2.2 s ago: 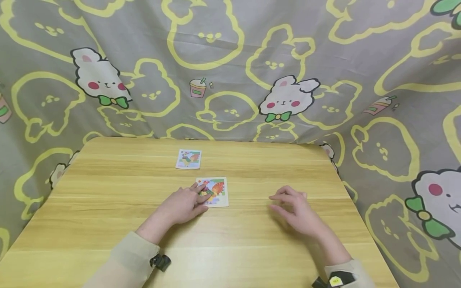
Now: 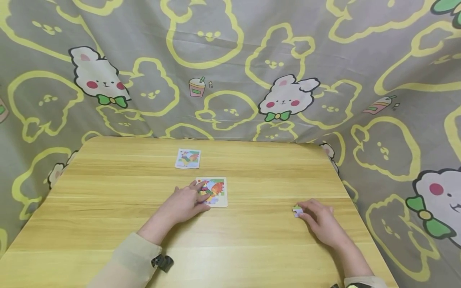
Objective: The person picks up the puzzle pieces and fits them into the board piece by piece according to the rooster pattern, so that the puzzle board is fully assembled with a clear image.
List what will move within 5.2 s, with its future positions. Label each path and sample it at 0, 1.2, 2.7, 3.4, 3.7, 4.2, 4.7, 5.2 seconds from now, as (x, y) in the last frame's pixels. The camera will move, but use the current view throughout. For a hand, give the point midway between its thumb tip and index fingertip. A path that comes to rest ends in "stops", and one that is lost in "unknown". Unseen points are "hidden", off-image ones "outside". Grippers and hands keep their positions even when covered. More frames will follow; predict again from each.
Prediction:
small pale blue and green puzzle piece: (297, 210) (284, 207) (225, 198) (222, 199) stops
left hand: (209, 204) (211, 202) (211, 202) (214, 202) (219, 201) stops
right hand: (299, 212) (285, 209) (226, 200) (221, 200) stops

